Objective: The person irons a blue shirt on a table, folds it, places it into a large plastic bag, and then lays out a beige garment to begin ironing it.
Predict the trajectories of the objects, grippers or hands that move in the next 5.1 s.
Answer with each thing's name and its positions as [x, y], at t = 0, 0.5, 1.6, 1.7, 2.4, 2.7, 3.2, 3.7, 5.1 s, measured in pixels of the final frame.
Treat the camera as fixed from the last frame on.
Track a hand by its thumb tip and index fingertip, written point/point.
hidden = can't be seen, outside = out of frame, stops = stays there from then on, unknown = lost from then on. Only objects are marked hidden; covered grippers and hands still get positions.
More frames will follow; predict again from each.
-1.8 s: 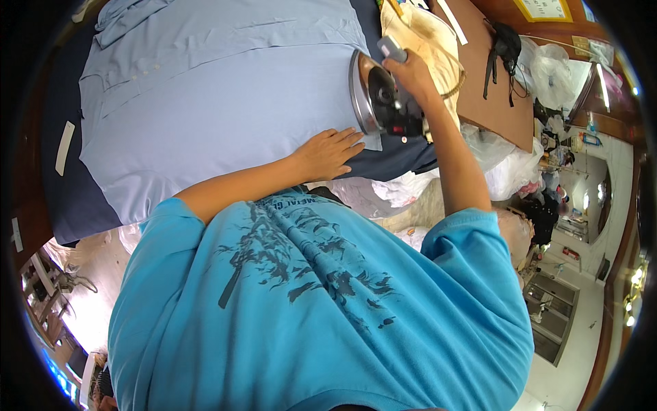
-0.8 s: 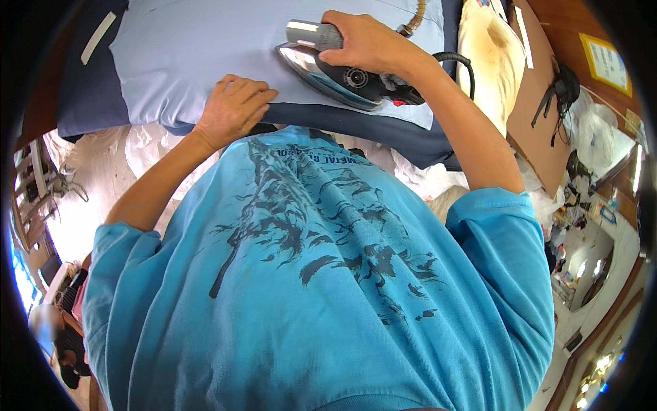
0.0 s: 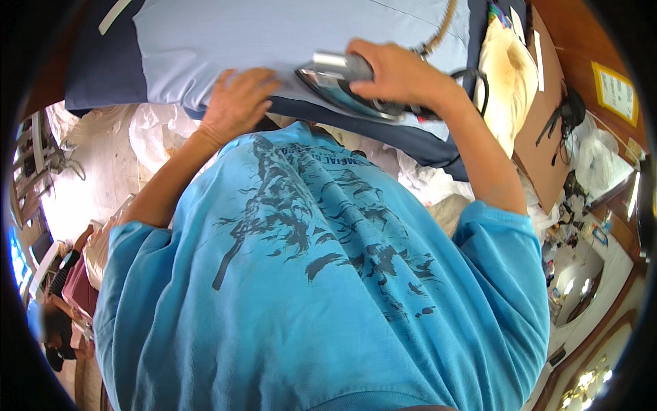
steam iron: [354, 87] [291, 88] [425, 65] [429, 72] [463, 98] [421, 44] outside outside outside
light blue buttoned shirt: [293, 41] [297, 27] [296, 21] [296, 21] [296, 21] [296, 21] [296, 21] [287, 9] [277, 9]
left hand: [270, 106]/[280, 85] [228, 102]/[229, 95] [387, 141]/[407, 130] [382, 145]/[403, 132] [382, 150]/[401, 145] [285, 16]/outside [150, 14]/[142, 14] stops
right hand: [356, 87]/[353, 58] [268, 86]/[277, 59] [430, 31]/[437, 21] [436, 42]/[441, 31] [474, 81]/[480, 70] [427, 27]/[433, 12] outside outside outside

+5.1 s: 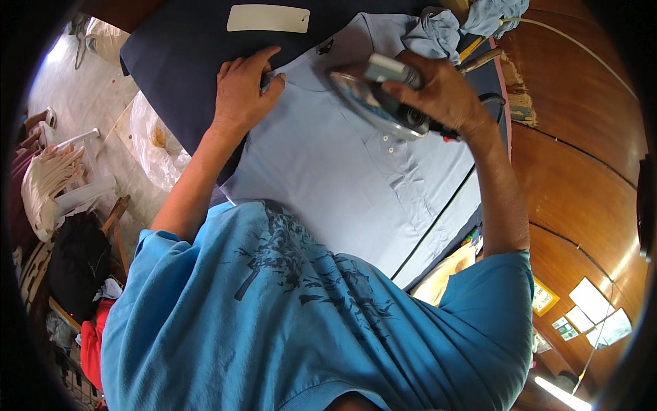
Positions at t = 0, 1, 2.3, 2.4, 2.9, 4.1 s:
steam iron: [386, 101] [329, 125] [416, 94] [429, 113] [431, 139] [438, 211]
light blue buttoned shirt: [354, 164] [363, 171] [363, 171] [363, 171] [365, 163] [373, 179]
left hand: [278, 76]/[278, 52] [255, 102]/[245, 95] [318, 101]/[327, 73] [348, 94]/[354, 76] [354, 73]/[351, 66] [366, 101]/[379, 88]
right hand: [383, 91]/[390, 65] [312, 90]/[337, 70] [417, 58]/[424, 52] [433, 79]/[442, 70] [429, 121]/[435, 105] [450, 194]/[456, 186]

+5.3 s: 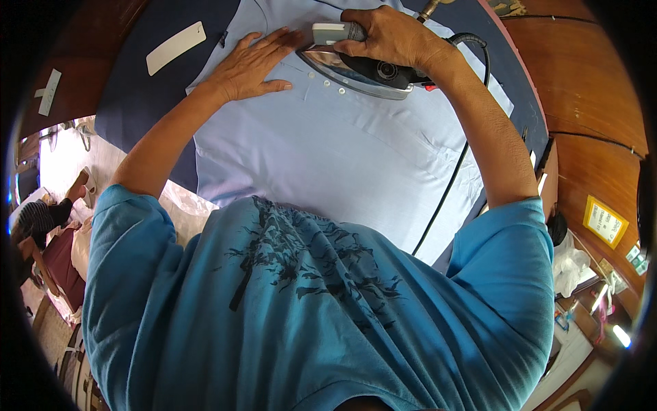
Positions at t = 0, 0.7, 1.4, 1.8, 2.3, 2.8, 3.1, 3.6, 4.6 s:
steam iron: [368, 66] [404, 158] [338, 139] [342, 145] [344, 148] [339, 140] [410, 159] [324, 46] [318, 31]
light blue buttoned shirt: [349, 128] [349, 128] [349, 128] [349, 128] [349, 128] [349, 128] [349, 128] [352, 117] [352, 108]
left hand: [288, 81]/[295, 40] [299, 79]/[314, 42] [286, 73]/[299, 45] [286, 70]/[302, 46] [285, 70]/[306, 46] [284, 72]/[304, 44] [286, 78]/[306, 42] [382, 136]/[391, 126] [382, 115]/[387, 112]
right hand: [336, 51]/[346, 26] [398, 134]/[413, 120] [328, 111]/[349, 96] [337, 114]/[358, 107] [338, 117]/[361, 112] [332, 118]/[358, 103] [421, 133]/[433, 109] [298, 25]/[320, 1] [294, 16]/outside

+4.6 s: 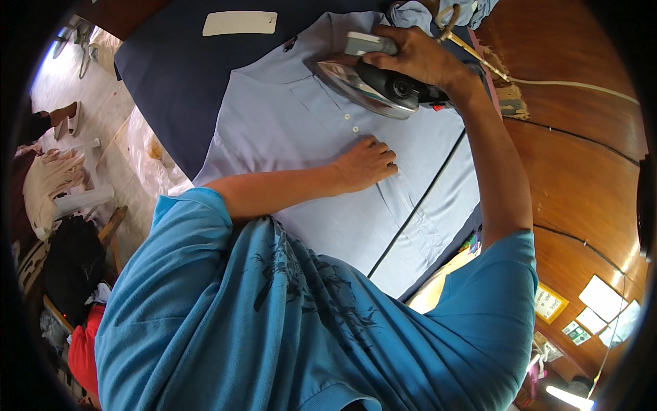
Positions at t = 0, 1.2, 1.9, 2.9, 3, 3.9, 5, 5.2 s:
steam iron: [375, 82] [323, 81] [313, 89] [374, 271] [383, 269] [399, 216] [403, 264] [422, 266]
light blue buttoned shirt: [354, 154] [340, 170] stops
left hand: [383, 171]/[387, 170] [384, 199]/[399, 175] [385, 204]/[399, 177] [304, 102]/[316, 79] [319, 95]/[332, 72] [317, 79]/[336, 57] [318, 90]/[351, 68] [298, 93]/[317, 68]
right hand: [367, 61]/[371, 40] [305, 80]/[301, 50] [297, 89]/[294, 62] [376, 267]/[392, 256] [392, 262]/[405, 253] [399, 203]/[408, 193] [412, 260]/[422, 245] [431, 258]/[438, 252]

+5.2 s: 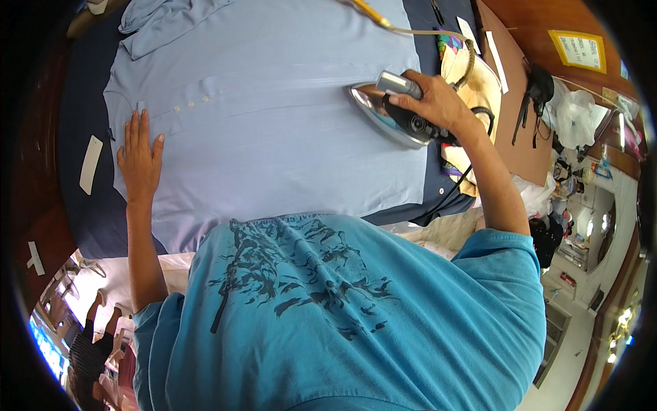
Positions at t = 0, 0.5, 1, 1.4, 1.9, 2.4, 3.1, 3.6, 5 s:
steam iron: [398, 113] [403, 85] [370, 82] [310, 110] [211, 147] [220, 145] [424, 117] [424, 107] [362, 80]
left hand: [156, 135]/[144, 111] [146, 137]/[136, 115] [148, 134]/[136, 112] [152, 128]/[143, 105] [155, 123]/[146, 101] [156, 123]/[149, 100] [157, 113]/[148, 87] [147, 120]/[138, 97] [149, 114]/[143, 89]
right hand: [391, 98]/[402, 84] [394, 59]/[402, 51] [359, 64]/[365, 48] [290, 102]/[289, 77] [162, 142]/[179, 108] [180, 132]/[195, 104] [436, 77]/[443, 81] [437, 69]/[442, 78] [346, 67]/[351, 47]

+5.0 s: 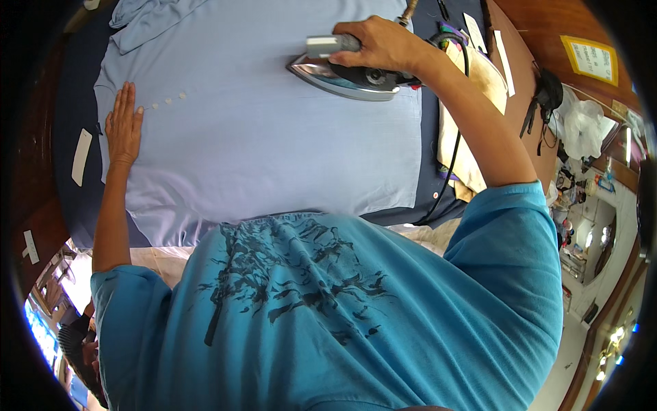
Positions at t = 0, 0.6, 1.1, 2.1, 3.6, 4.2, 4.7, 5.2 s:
steam iron: [351, 74] [284, 87] [398, 93] [417, 131] [424, 158] [420, 143] [422, 169] [412, 159]
light blue buttoned shirt: [262, 113] [262, 113] [262, 113] [293, 106] [300, 106] [305, 108] [295, 123] [278, 149]
left hand: [138, 108]/[132, 83] [140, 107]/[133, 84] [136, 111]/[131, 86] [411, 53]/[410, 50] [399, 50]/[406, 44] [410, 72]/[414, 68] [405, 70]/[406, 64] [364, 223]/[381, 202]
right hand: [332, 61]/[341, 40] [255, 80]/[271, 50] [391, 65]/[411, 64] [434, 95]/[446, 107] [435, 133]/[445, 140] [439, 109]/[449, 115] [434, 138]/[443, 135] [426, 130]/[423, 121]

